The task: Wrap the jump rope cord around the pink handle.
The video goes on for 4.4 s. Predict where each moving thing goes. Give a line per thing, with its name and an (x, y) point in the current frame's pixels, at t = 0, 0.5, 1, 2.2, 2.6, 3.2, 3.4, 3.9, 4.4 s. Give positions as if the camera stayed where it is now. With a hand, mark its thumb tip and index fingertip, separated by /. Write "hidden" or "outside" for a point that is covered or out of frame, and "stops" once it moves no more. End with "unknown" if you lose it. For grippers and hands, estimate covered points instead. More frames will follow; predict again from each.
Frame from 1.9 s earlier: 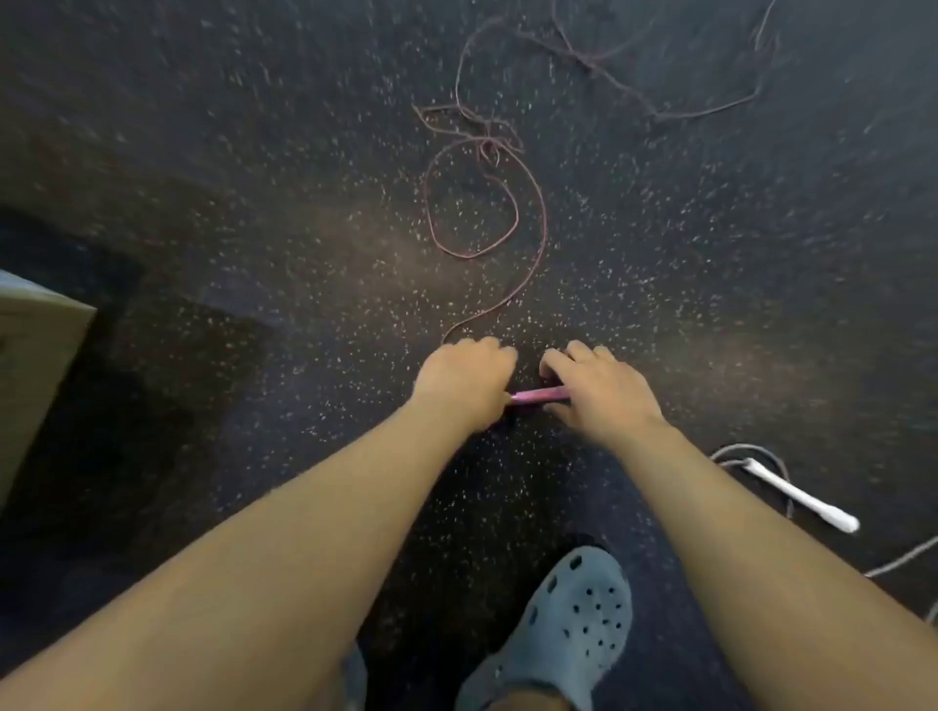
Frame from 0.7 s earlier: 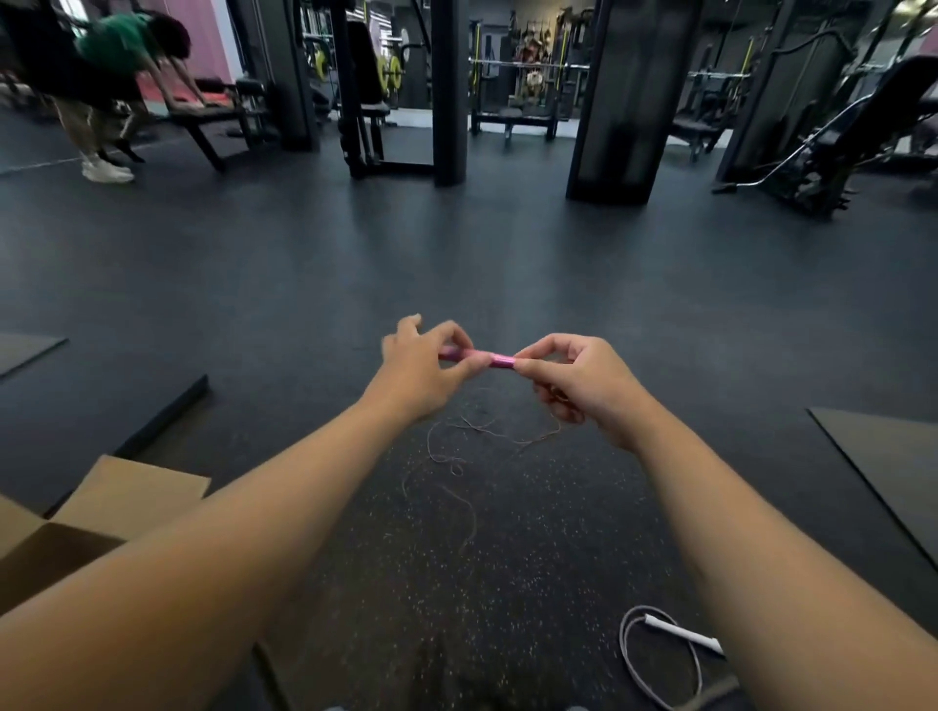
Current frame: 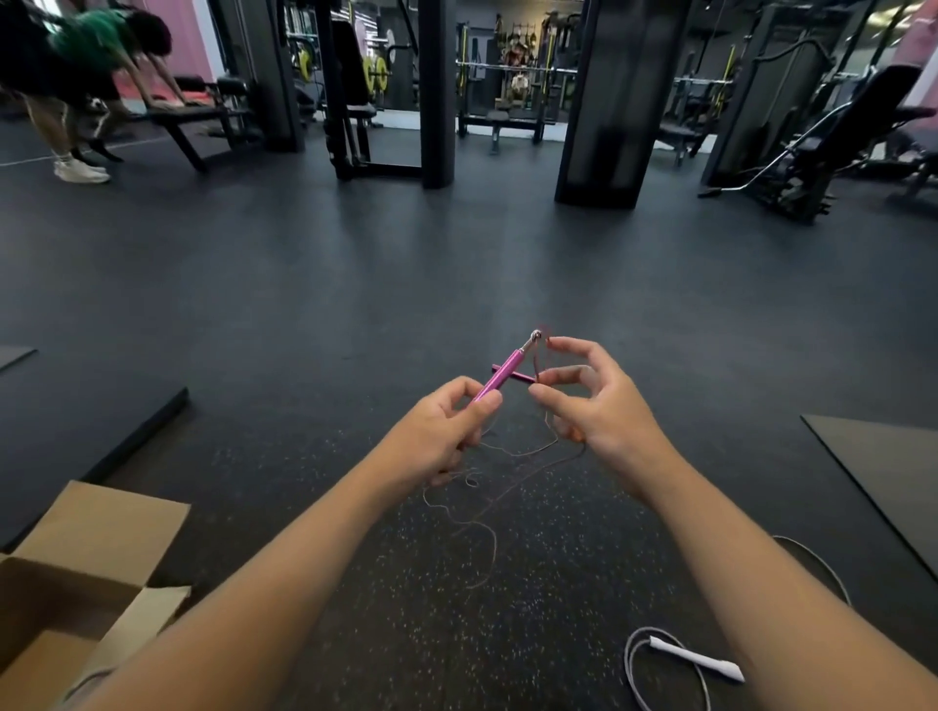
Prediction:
pink-handled jump rope: (495, 381) (462, 394) (449, 358) (490, 398) (481, 403) (467, 390) (485, 390) (476, 410) (465, 397)
left hand: (496, 391)/(489, 415) (470, 343)/(474, 391) (459, 365)/(478, 383) (514, 396)/(532, 410) (514, 368)/(527, 401) (482, 389)/(500, 391) (514, 381)/(522, 411) (511, 389)/(533, 406) (502, 339)/(526, 357)
right hand: (532, 387)/(547, 349) (505, 401)/(482, 398) (473, 476)/(451, 476) (541, 382)/(550, 385) (542, 375)/(550, 386) (509, 418)/(505, 425) (520, 393)/(537, 394) (547, 371)/(534, 375) (541, 370)/(523, 367)

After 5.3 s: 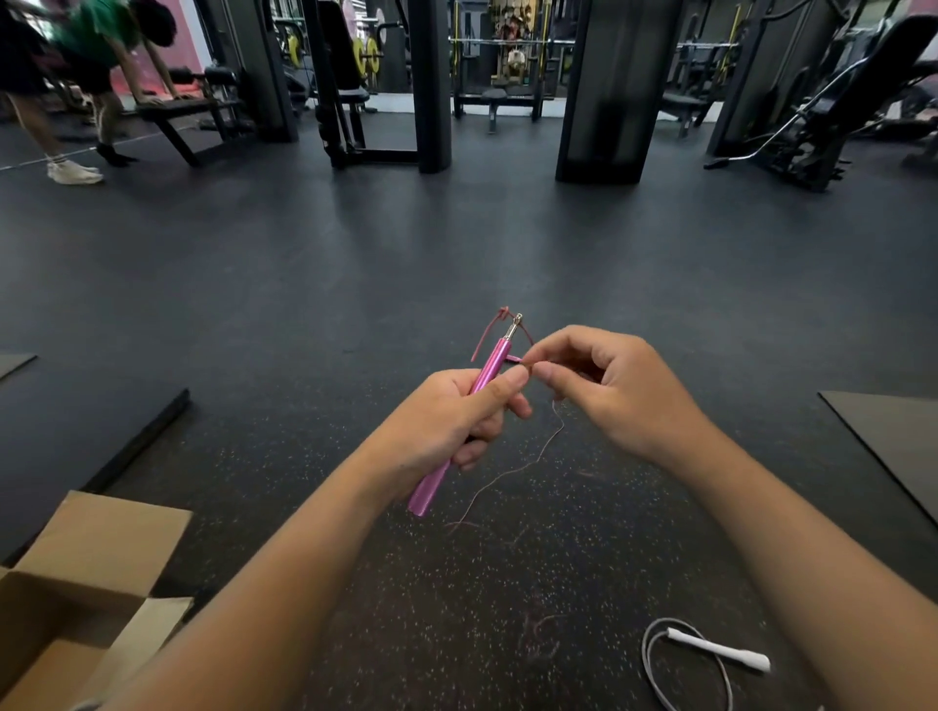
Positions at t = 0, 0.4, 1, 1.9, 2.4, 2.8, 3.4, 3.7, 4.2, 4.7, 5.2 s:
pink-handled jump rope: (475, 396) (465, 405) (452, 408) (479, 406) (474, 411) (466, 407) (446, 389) (476, 400) (481, 413) (480, 418) (463, 418)
left hand: (520, 369)/(526, 413) (509, 384)/(535, 404) (501, 357)/(526, 388) (528, 390)/(520, 423) (514, 397)/(531, 422) (516, 372)/(528, 411) (470, 337)/(484, 332) (505, 385)/(509, 405) (541, 405)/(521, 435) (531, 390)/(539, 427) (520, 369)/(535, 413)
right hand: (531, 374)/(532, 370) (548, 367)/(545, 366) (554, 343)/(569, 361) (523, 405)/(527, 405) (548, 364)/(551, 370) (552, 347)/(553, 370) (468, 477)/(457, 474) (513, 430)/(510, 436) (553, 382)/(581, 388) (553, 368)/(569, 378) (561, 364)/(550, 374)

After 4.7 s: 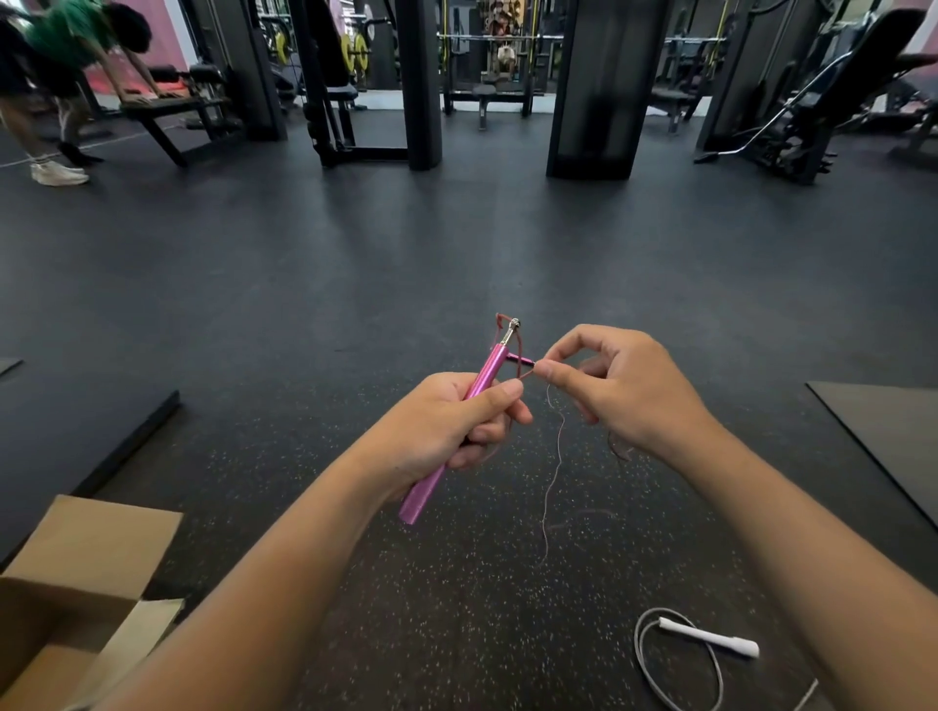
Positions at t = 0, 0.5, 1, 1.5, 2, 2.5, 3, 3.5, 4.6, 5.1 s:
pink-handled jump rope: (465, 413) (448, 413) (444, 403) (413, 382) (450, 413) (474, 423) (465, 424) (451, 418) (455, 426) (418, 398)
left hand: (515, 384)/(524, 421) (503, 364)/(519, 408) (496, 341)/(510, 389) (435, 325)/(457, 326) (497, 383)/(502, 425) (526, 411)/(525, 453) (520, 396)/(513, 455) (513, 370)/(497, 425) (517, 385)/(554, 409) (458, 327)/(473, 360)
right hand: (537, 363)/(553, 372) (544, 358)/(533, 369) (541, 344)/(542, 370) (443, 454)/(449, 491) (523, 386)/(520, 383) (540, 377)/(549, 371) (534, 416)/(531, 398) (537, 403)/(542, 414) (550, 377)/(553, 378) (566, 357)/(558, 365)

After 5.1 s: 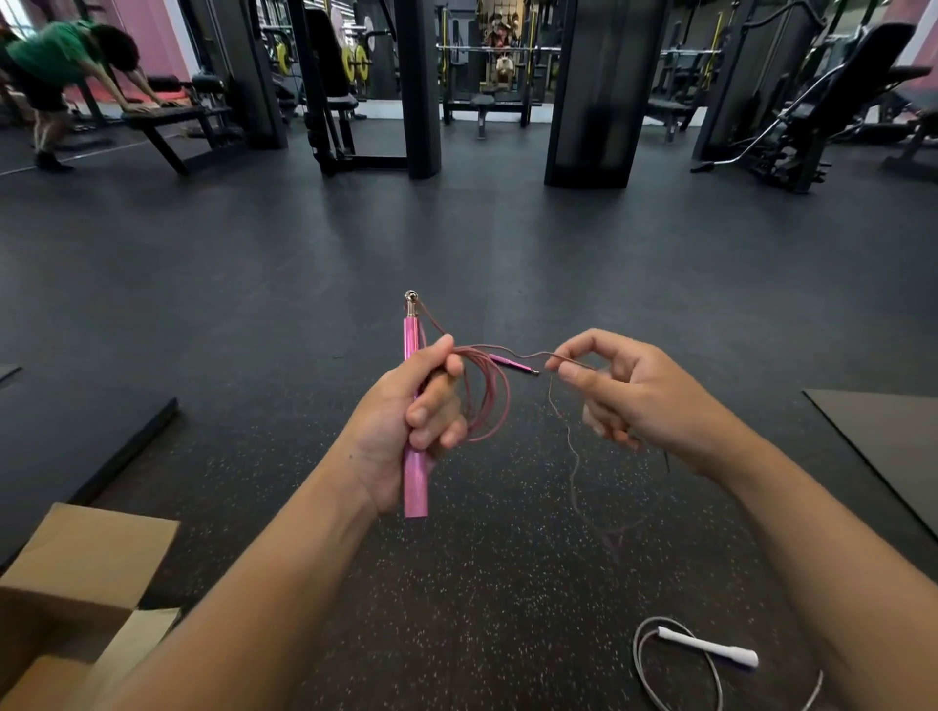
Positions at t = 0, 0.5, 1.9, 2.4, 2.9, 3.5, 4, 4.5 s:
pink-handled jump rope: (415, 408) (421, 405) (478, 437) (486, 447) (467, 425) (473, 431) (465, 413) (452, 392)
left hand: (455, 337)/(469, 370) (444, 336)/(482, 330) (529, 435)/(529, 449) (539, 469)/(552, 441) (517, 420)/(538, 410) (529, 402)/(550, 416) (518, 366)/(547, 348) (490, 358)/(489, 326)
right hand: (561, 367)/(553, 374) (464, 468)/(460, 483) (541, 405)/(553, 413) (548, 381)/(557, 392) (561, 380)/(559, 376) (565, 356)/(545, 353) (519, 405)/(510, 395) (487, 458)/(449, 442)

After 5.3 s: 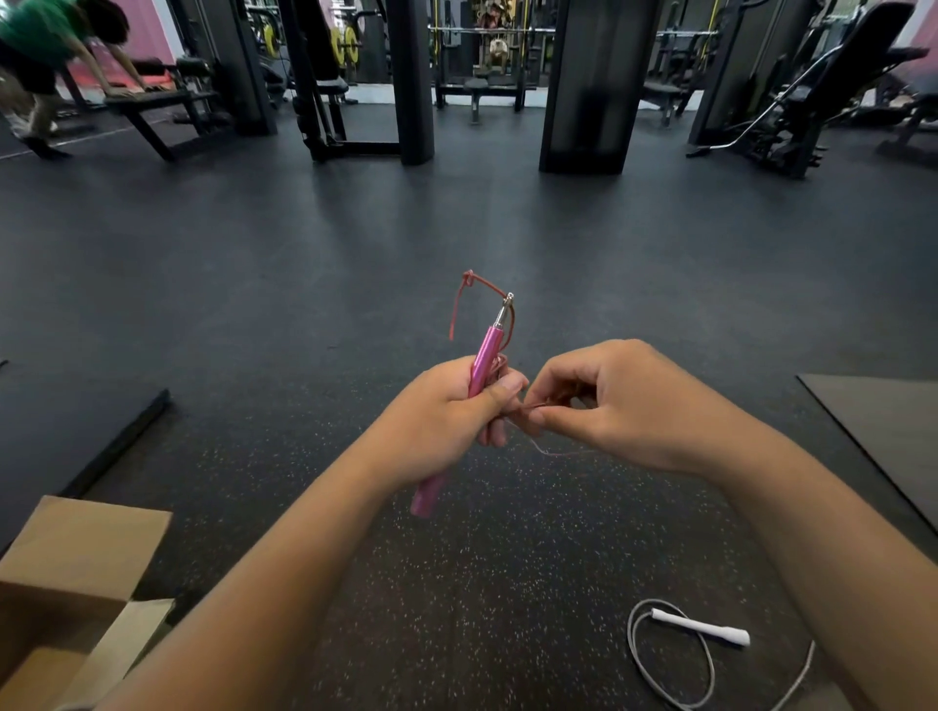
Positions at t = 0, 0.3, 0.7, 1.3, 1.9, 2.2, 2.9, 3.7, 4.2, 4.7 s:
pink-handled jump rope: (471, 399) (466, 418) (445, 415) (444, 408) (432, 397) (437, 377) (452, 410) (435, 410) (415, 398) (441, 385)
left hand: (510, 379)/(512, 399) (531, 410)/(530, 439) (508, 385)/(528, 399) (495, 351)/(520, 382) (464, 320)/(501, 318) (470, 343)/(483, 337) (509, 397)/(523, 422) (502, 365)/(521, 404) (471, 317)/(486, 341) (475, 375)/(465, 409)
right hand: (530, 418)/(534, 417) (521, 390)/(537, 387) (522, 365)/(545, 401) (543, 342)/(560, 364) (502, 397)/(518, 401) (480, 467)/(444, 440) (526, 370)/(560, 376) (524, 347)/(507, 357) (511, 369)/(482, 392) (480, 427)/(466, 432)

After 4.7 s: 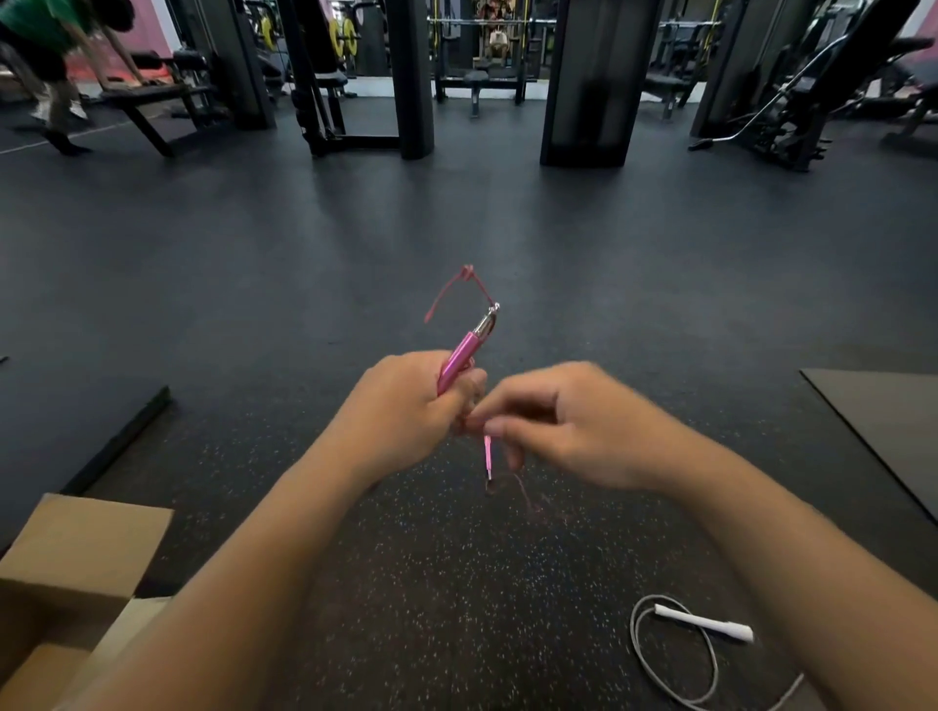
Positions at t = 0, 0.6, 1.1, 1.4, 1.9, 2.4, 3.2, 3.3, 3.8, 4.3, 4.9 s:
pink-handled jump rope: (444, 383) (436, 409) (421, 403) (425, 391) (426, 365) (431, 395) (428, 406) (425, 407) (418, 404) (400, 382) (442, 389)
left hand: (479, 373)/(468, 407) (494, 382)/(510, 406) (484, 348)/(504, 387) (465, 302)/(493, 323) (463, 345)/(468, 360) (503, 404)/(463, 428) (483, 368)/(507, 390) (480, 369)/(507, 385) (480, 349)/(503, 375) (434, 291)/(462, 297) (474, 380)/(473, 404)
right hand: (484, 425)/(470, 430) (520, 358)/(544, 375) (522, 351)/(530, 357) (499, 366)/(500, 378) (480, 437)/(449, 429) (510, 376)/(515, 371) (524, 336)/(550, 351) (523, 343)/(544, 355) (545, 336)/(518, 333) (530, 345)/(508, 361) (492, 430)/(479, 431)

